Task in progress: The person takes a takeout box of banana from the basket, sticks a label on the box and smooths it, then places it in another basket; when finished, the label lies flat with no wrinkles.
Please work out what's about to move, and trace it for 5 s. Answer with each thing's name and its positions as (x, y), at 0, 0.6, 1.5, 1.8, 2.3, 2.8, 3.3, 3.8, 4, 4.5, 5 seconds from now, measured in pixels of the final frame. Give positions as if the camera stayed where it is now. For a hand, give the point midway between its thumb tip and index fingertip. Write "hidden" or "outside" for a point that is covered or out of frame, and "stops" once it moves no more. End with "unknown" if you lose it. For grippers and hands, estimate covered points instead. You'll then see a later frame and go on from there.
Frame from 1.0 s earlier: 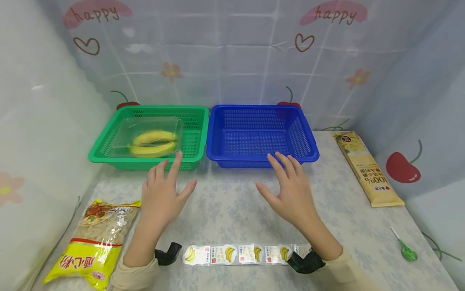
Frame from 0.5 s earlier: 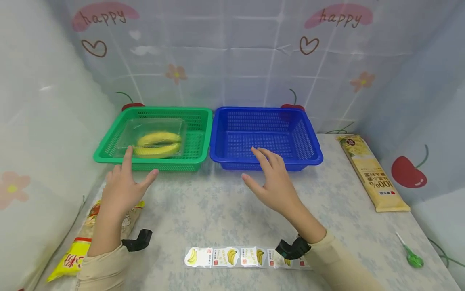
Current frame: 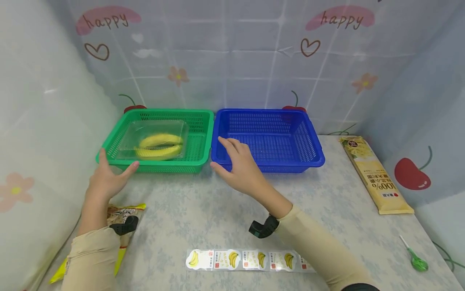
clear plastic box of bananas: (155, 140) (155, 140) (155, 140) (154, 140) (154, 139) (154, 139) (156, 138) (158, 128) (158, 124) (163, 114) (176, 114)
right hand: (216, 150) (182, 135) (177, 132) (176, 132) (175, 133) (176, 132) (179, 129) (183, 120) (185, 115) (193, 105) (211, 105)

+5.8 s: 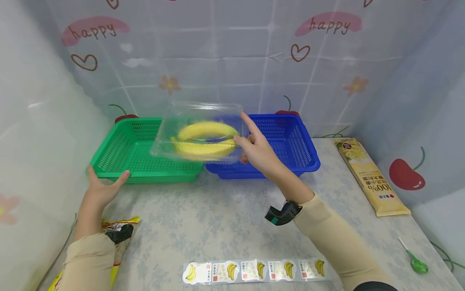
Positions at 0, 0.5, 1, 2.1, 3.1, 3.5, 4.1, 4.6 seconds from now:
clear plastic box of bananas: (201, 133) (213, 140) (220, 148) (230, 170) (230, 200) (235, 213) (247, 217) (255, 211)
left hand: (108, 168) (113, 152) (172, 154) (198, 170) (197, 205) (203, 218) (217, 221) (229, 214)
right hand: (239, 123) (252, 130) (261, 139) (271, 163) (268, 196) (272, 207) (281, 213) (289, 211)

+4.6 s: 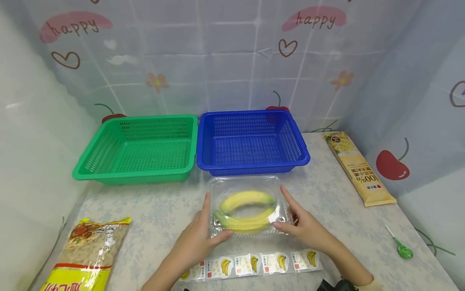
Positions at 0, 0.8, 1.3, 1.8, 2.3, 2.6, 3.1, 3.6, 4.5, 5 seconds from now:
left hand: (222, 210) (229, 205) (230, 203) (229, 204) (205, 217) (191, 247) (190, 274) stops
right hand: (280, 205) (287, 199) (287, 199) (286, 200) (274, 215) (239, 247) (205, 271) (202, 272) (199, 270) (198, 271)

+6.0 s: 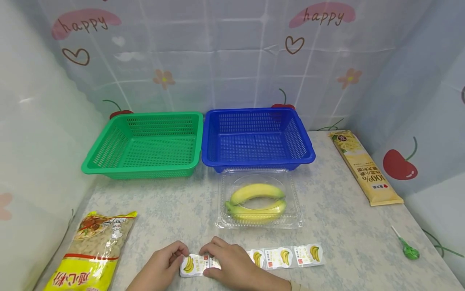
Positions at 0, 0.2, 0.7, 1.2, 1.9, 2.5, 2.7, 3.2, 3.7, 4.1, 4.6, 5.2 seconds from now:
white banana label sticker: (195, 264) (195, 265) (196, 265) (196, 265) (195, 262) (193, 259) (195, 257) (210, 240) (229, 218) (248, 202) (258, 190) (259, 188)
left hand: (189, 258) (190, 260) (193, 261) (192, 262) (189, 258) (188, 253) (190, 249) (200, 239) (221, 217) (242, 201) (253, 188) (255, 186)
right hand: (203, 264) (203, 265) (203, 264) (203, 265) (202, 265) (202, 255) (205, 253) (220, 238) (238, 217) (257, 201) (267, 189) (268, 187)

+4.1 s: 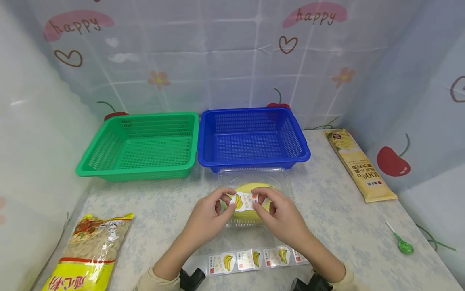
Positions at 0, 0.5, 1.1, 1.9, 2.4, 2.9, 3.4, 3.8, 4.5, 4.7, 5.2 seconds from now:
white banana label sticker: (244, 201) (254, 189) stops
left hand: (238, 200) (249, 187) (252, 185) (251, 186) (250, 186) (248, 190) stops
right hand: (253, 200) (263, 187) (265, 186) (262, 188) (262, 188) stops

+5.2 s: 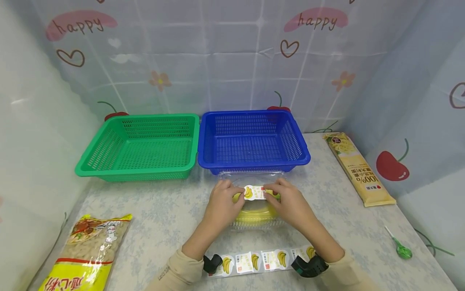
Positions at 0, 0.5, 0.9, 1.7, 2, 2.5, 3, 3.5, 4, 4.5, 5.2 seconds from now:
clear plastic box of bananas: (254, 205) (254, 205) (254, 205) (254, 205) (254, 205) (254, 205) (254, 205) (256, 202) (256, 204) (256, 206) (256, 216)
white banana label sticker: (254, 192) (255, 193) (255, 192) (255, 192) (255, 192) (255, 192) (255, 192) (254, 193) (254, 194) (254, 196) (254, 206)
left hand: (247, 194) (248, 193) (248, 194) (237, 196) (228, 198) (229, 197) (230, 196) (231, 197) (230, 198) (229, 199) (226, 210)
right hand: (265, 193) (264, 192) (264, 193) (280, 182) (297, 167) (305, 146) (300, 144) (300, 144) unknown

